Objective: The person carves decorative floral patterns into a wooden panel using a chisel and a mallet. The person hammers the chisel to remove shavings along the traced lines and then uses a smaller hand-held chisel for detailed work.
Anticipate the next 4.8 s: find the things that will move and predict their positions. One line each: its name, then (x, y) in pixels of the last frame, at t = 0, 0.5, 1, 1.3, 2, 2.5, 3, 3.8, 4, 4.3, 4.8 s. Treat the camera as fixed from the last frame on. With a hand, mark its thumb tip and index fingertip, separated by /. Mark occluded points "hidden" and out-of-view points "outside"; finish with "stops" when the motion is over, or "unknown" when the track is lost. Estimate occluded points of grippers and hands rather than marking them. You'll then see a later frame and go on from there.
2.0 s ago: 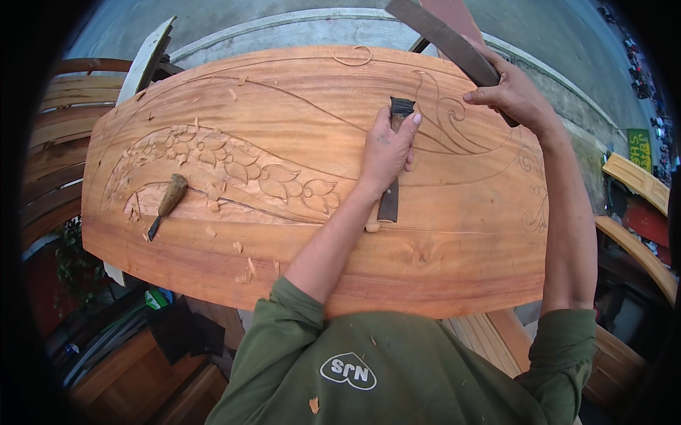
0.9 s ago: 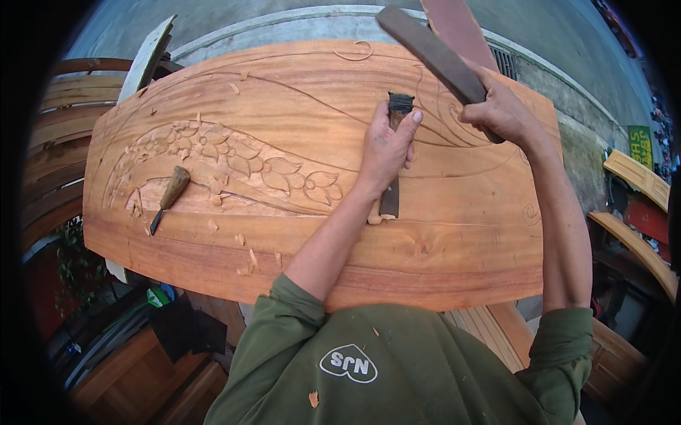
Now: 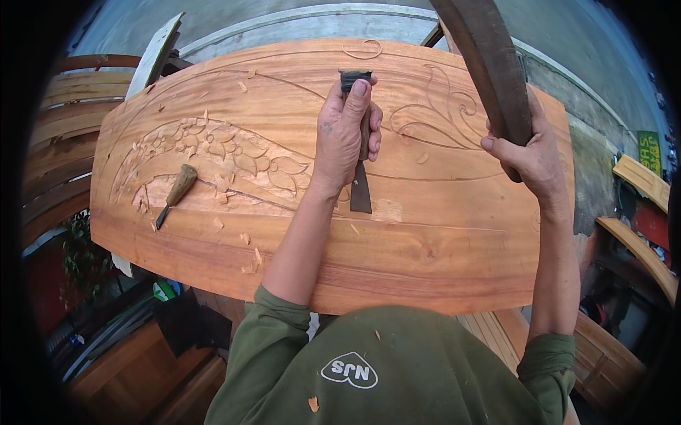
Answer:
wide chisel with black-taped handle: (360, 143) (365, 132) (373, 135) (375, 137) (374, 142) (369, 148) (372, 149) (371, 153) (369, 153) (366, 156) (374, 133)
dark wooden block mallet: (495, 74) (534, 26) (417, 58) (461, 19) (455, 14) (400, 80) (450, 20) (401, 68) (428, 42) (400, 71) (490, 40)
left hand: (359, 77)/(378, 83) (376, 78)/(376, 90) (400, 91)/(392, 94) (397, 92)/(391, 96) (394, 96)/(390, 99) (392, 104)/(386, 108) (395, 102)/(389, 107) (394, 108)/(388, 111) (393, 109)/(387, 112) (386, 108)/(384, 113) (389, 77)/(388, 90)
right hand: (488, 143)/(498, 80) (500, 34)/(511, 32) (450, 92)/(438, 39) (454, 65)/(467, 20) (447, 58)/(457, 19) (453, 111)/(419, 55) (453, 83)/(444, 33) (444, 114)/(427, 56) (449, 106)/(432, 45) (448, 131)/(415, 68) (468, 72)/(487, 25)

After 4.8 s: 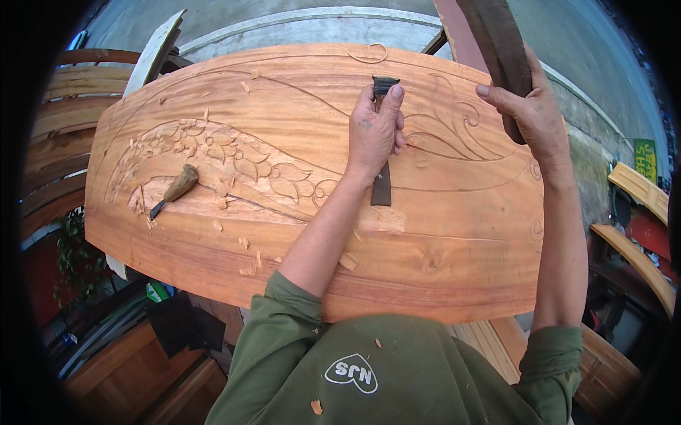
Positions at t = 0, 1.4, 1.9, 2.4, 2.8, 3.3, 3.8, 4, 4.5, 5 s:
wide chisel with black-taped handle: (383, 142) (386, 158) (388, 160) (389, 164) (384, 167) (390, 152) (401, 155) (395, 161) (400, 160) (397, 166)
dark wooden block mallet: (503, 55) (436, 66) (440, 60) (436, 76) (421, 81) (483, 82) (462, 56) (428, 94) (481, 58) (432, 98)
left hand: (401, 86)/(398, 99) (415, 116)/(405, 115) (415, 119)/(406, 117) (417, 123)/(407, 120) (409, 125)/(402, 124) (392, 90)/(401, 99) (430, 112)/(419, 116) (424, 113)/(413, 115) (428, 118)/(418, 121) (423, 122)/(415, 126)
right hand: (481, 86)/(501, 39) (470, 122)/(453, 65) (461, 116)/(455, 55) (469, 129)/(444, 66) (456, 148)/(451, 83) (469, 139)/(489, 80) (486, 121)/(470, 58) (472, 131)/(459, 73) (476, 119)/(477, 57) (469, 151)/(448, 93)

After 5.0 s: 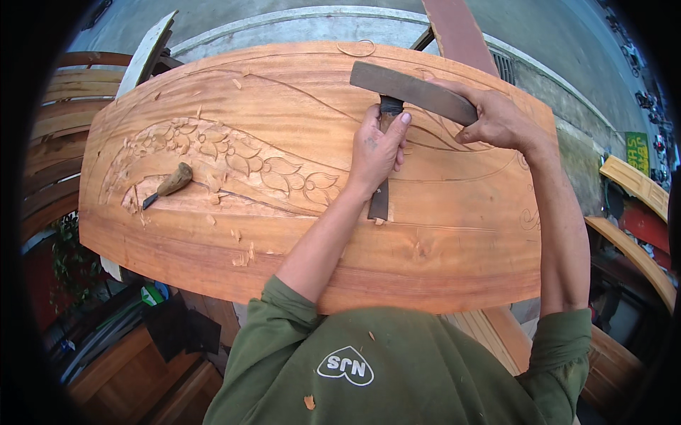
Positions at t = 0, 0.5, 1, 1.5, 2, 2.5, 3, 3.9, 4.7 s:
wide chisel with black-taped handle: (384, 159) (317, 149) (345, 140) (361, 143) (363, 147) (359, 150) (363, 153) (338, 142) (347, 151)
dark wooden block mallet: (417, 92) (480, 106) (520, 88) (426, 40) (461, 37) (404, 82) (468, 39) (444, 53) (380, 82)
left hand: (408, 115)/(401, 120) (312, 88)/(331, 91) (355, 85)/(358, 95) (388, 101)/(384, 101) (393, 105)/(388, 105) (389, 111)/(384, 107) (395, 112)/(388, 114) (345, 87)/(348, 96) (369, 106)/(365, 105)
right hand: (456, 143)/(434, 87) (457, 172)/(473, 128) (485, 147)/(509, 114) (451, 91)/(442, 26) (445, 75)/(462, 32) (444, 131)/(421, 79) (454, 79)/(471, 35) (426, 95)/(449, 41) (422, 120)/(393, 67)

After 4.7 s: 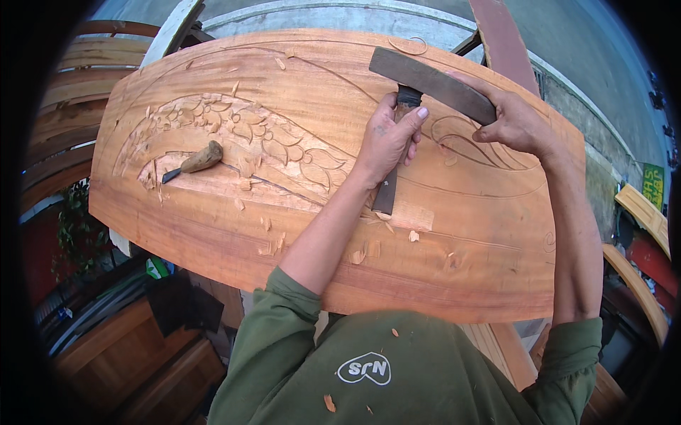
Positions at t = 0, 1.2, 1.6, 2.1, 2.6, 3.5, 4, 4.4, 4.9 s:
wide chisel with black-taped handle: (396, 151) (396, 151) (394, 156) (399, 148) (416, 150) (410, 161) (413, 161) (360, 211) (368, 296)
dark wooden block mallet: (437, 86) (495, 56) (423, 88) (492, 79) (487, 61) (443, 95) (463, 82) (520, 226) (517, 265)
left hand: (426, 109)/(419, 106) (427, 112)/(417, 105) (426, 117)/(415, 111) (422, 91)/(422, 96) (450, 113)/(440, 111) (444, 119)/(435, 117) (443, 121)/(434, 121) (375, 222)/(367, 184) (384, 299)/(397, 275)
right hand: (473, 131)/(453, 73) (473, 107)/(480, 61) (460, 123)/(459, 60) (473, 127)/(491, 67) (506, 123)/(497, 58) (484, 144)/(474, 75) (477, 151)/(468, 82) (504, 271)/(543, 229) (508, 295)/(542, 275)

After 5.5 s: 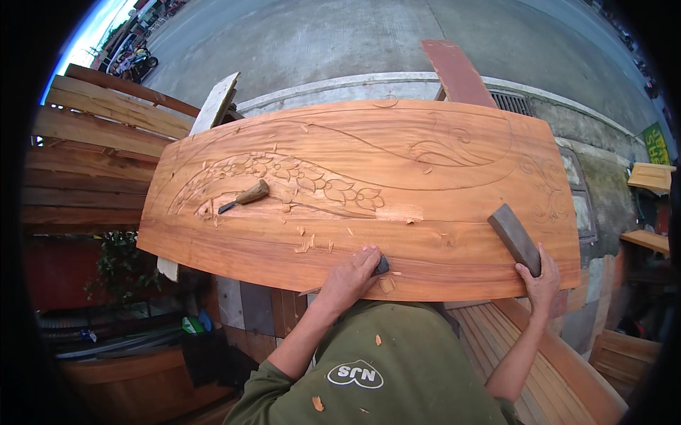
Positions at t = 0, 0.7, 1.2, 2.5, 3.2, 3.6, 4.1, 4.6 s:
wide chisel with black-taped handle: (351, 275) (302, 259) (320, 244) (336, 170) (346, 173) (318, 190) (385, 239) (380, 282)
dark wooden block mallet: (517, 241) (530, 231) (530, 230) (487, 147) (372, 108) (421, 129) (549, 226) (547, 221)
left hand: (377, 275)/(376, 248) (331, 258)/(328, 233) (358, 240)/(348, 222) (334, 137)/(341, 142) (360, 140)/(358, 145) (335, 177)/(340, 178) (406, 239)/(415, 206) (404, 282)/(411, 251)
right hand: (519, 268)/(541, 244) (530, 252)/(551, 240) (529, 253)/(548, 241) (465, 187)/(480, 175) (400, 143)/(382, 105) (426, 173)/(432, 130) (516, 241)/(539, 235) (515, 245)/(532, 234)

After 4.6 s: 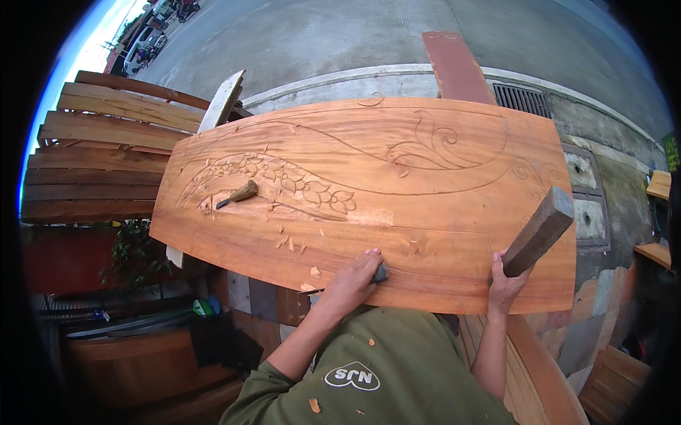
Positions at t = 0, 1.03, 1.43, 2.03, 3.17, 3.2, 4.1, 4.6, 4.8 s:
wide chisel with black-taped handle: (349, 283) outside (296, 316) (358, 231) (391, 161) (391, 161) (398, 168) stops
dark wooden block mallet: (537, 234) (533, 227) (537, 228) (535, 231) (534, 115) (530, 99) (410, 118) (425, 87) (407, 123)
left hand: (374, 284)/(381, 255) outside unknown
right hand: (498, 257)/(519, 246) (495, 252)/(517, 240) (496, 253)/(518, 241) (498, 254)/(510, 248) (502, 148)/(517, 137) (502, 124)/(514, 117) (443, 131)/(426, 96) (457, 114)/(437, 80) (447, 146)/(420, 117)

